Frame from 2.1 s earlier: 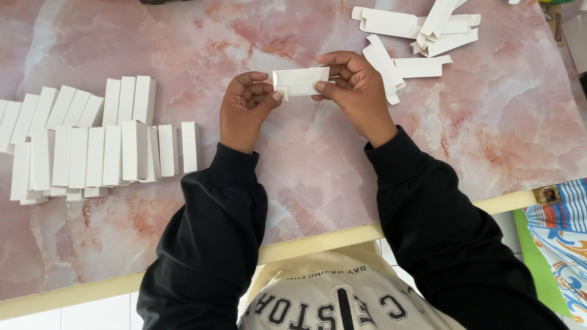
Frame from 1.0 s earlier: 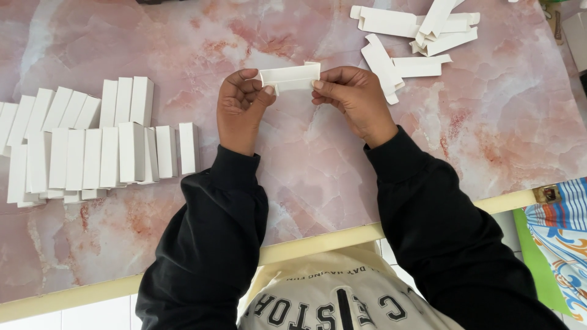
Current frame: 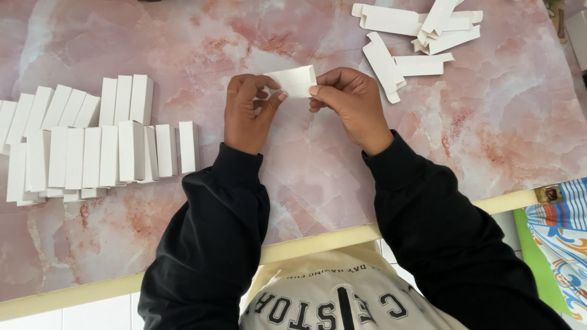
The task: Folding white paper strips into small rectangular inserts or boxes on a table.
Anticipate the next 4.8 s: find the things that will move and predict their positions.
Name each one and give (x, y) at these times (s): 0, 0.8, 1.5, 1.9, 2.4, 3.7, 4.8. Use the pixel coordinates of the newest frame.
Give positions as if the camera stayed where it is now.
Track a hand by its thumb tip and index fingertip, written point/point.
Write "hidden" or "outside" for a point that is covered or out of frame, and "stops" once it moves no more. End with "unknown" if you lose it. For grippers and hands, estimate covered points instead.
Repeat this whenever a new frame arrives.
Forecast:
small white paper box: (290, 82) (300, 60) (284, 94) (290, 94) (279, 92) (283, 95) (289, 93)
left hand: (283, 90)/(277, 87) (263, 80)/(246, 69) (289, 99)/(268, 76) (283, 94)/(246, 56) (270, 87)/(247, 61) (280, 92)/(276, 88) (284, 95)/(268, 64)
right hand: (309, 91)/(313, 85) (328, 69)/(331, 67) (290, 116)/(289, 101) (296, 117)/(294, 106) (290, 106)/(291, 98) (294, 106)/(290, 109) (300, 105)/(297, 86)

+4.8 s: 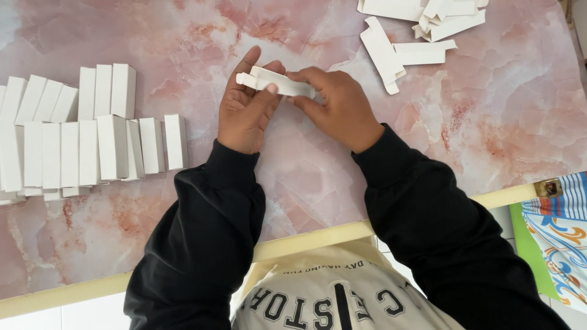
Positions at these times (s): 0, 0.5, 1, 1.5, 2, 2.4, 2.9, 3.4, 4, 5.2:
small white paper box: (280, 84) (266, 86) (272, 96) (269, 85) (268, 72) (272, 76) (284, 89) (273, 68) (279, 83) (277, 92)
left hand: (274, 87)/(257, 53) (257, 78)/(239, 55) (268, 86)/(250, 60) (265, 82)/(239, 56) (260, 76)/(248, 57) (290, 95)/(268, 54) (292, 91)/(284, 90) (271, 84)/(271, 67) (257, 81)/(275, 62) (270, 86)/(274, 64)
right hand: (291, 98)/(289, 78) (283, 105)/(296, 103) (280, 109)/(295, 112) (277, 110)/(280, 78) (283, 95)/(285, 91) (280, 103)/(284, 75) (282, 103)/(290, 92) (283, 98)/(288, 60) (289, 91)/(288, 72) (279, 112)/(283, 69)

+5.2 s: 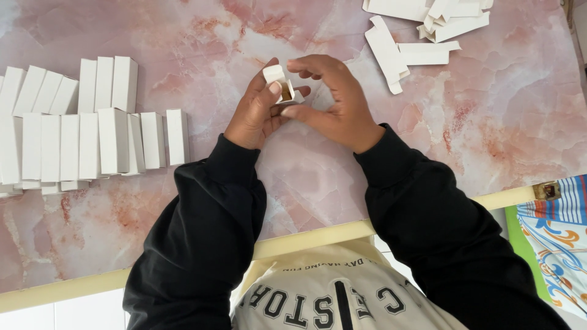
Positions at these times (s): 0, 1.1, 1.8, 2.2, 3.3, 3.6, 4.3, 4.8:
small white paper box: (282, 89) (300, 83) (307, 98) (305, 103) (294, 83) (296, 94) (288, 92) (287, 92)
left hand: (276, 83)/(279, 61) (303, 98)/(298, 65) (307, 108)/(302, 83) (307, 108)/(307, 88) (288, 94)/(299, 89) (300, 100)/(306, 95) (298, 92)/(301, 87) (300, 90)/(301, 80)
right hand: (285, 108)/(290, 65) (309, 76)/(309, 66) (315, 73)/(318, 65) (306, 78)/(308, 74) (304, 93)/(309, 65) (306, 85)/(308, 75) (300, 93)/(303, 83) (304, 85)/(305, 77)

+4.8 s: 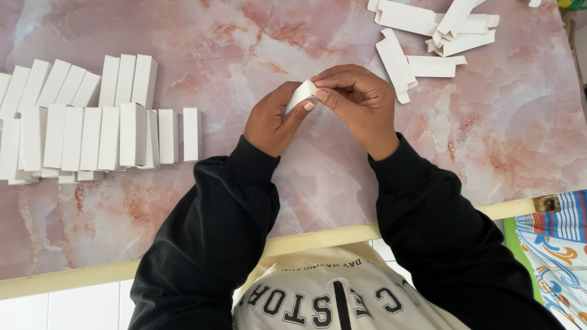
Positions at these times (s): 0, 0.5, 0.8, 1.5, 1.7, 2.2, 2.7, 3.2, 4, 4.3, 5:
left hand: (313, 94)/(314, 85) (310, 95)/(314, 84) (312, 94)/(314, 80) (311, 97)/(312, 83) (313, 99)/(313, 83) (315, 96)/(315, 83) (296, 92)/(308, 95) (300, 92)/(310, 98) (303, 92)/(314, 97) (304, 93)/(314, 101) (304, 93)/(310, 88)
right hand: (318, 90)/(319, 82) (318, 90)/(320, 86) (319, 89)/(321, 86) (315, 93)/(318, 88) (315, 96)/(319, 93) (313, 95)/(320, 93) (303, 106)/(303, 90) (311, 95)/(314, 91) (309, 100)/(313, 91) (312, 100)/(312, 94) (311, 96)/(311, 84)

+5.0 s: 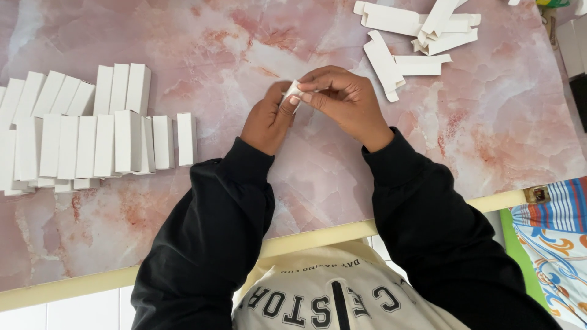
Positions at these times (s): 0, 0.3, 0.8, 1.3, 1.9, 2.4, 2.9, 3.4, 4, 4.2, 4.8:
small white paper box: (292, 95) (297, 104) (300, 105) (281, 76) (302, 83) (296, 98) (296, 101) (298, 111) (307, 93) (294, 94) (282, 95)
left hand: (294, 95)/(300, 90) (302, 112)/(287, 64) (299, 105)/(253, 51) (282, 86)/(277, 62) (293, 92)/(302, 71) (289, 91)/(295, 80) (295, 103)/(286, 78) (298, 113)/(284, 82) (296, 106)/(283, 64) (295, 99)/(289, 74) (297, 100)/(287, 81)
right hand: (300, 97)/(299, 86) (305, 104)/(297, 81) (297, 111)/(297, 90) (295, 106)/(294, 91) (298, 95)/(314, 71) (289, 107)/(301, 89) (289, 114)/(302, 90) (294, 120)/(292, 97) (312, 91)/(324, 73) (305, 98)/(320, 85) (313, 90)/(317, 86)

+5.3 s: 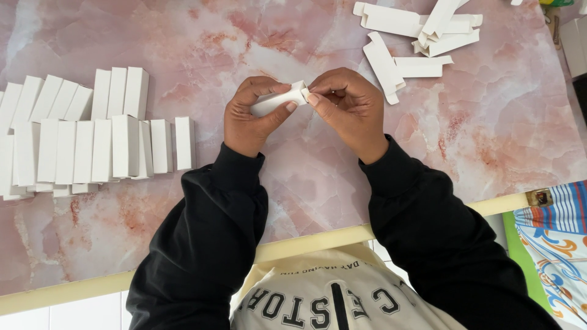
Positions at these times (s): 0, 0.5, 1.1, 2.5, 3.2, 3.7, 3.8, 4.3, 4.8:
small white paper box: (279, 100) (280, 100) (281, 101) (319, 108) (312, 107) (315, 106) (305, 107) (154, 147) (145, 146)
left hand: (296, 103)/(286, 87) (297, 101)/(289, 86) (297, 101)/(292, 84) (335, 146)/(309, 82) (322, 138)/(301, 74) (320, 134)/(311, 97) (311, 144)/(318, 137) (154, 184)/(164, 173) (150, 184)/(161, 171)
right hand: (309, 96)/(314, 92) (307, 98)/(312, 94) (301, 98)/(309, 101) (322, 72)/(317, 77) (302, 85)/(310, 77) (315, 78)/(315, 71) (306, 87)/(307, 77) (151, 125)/(143, 119) (151, 106)/(160, 81)

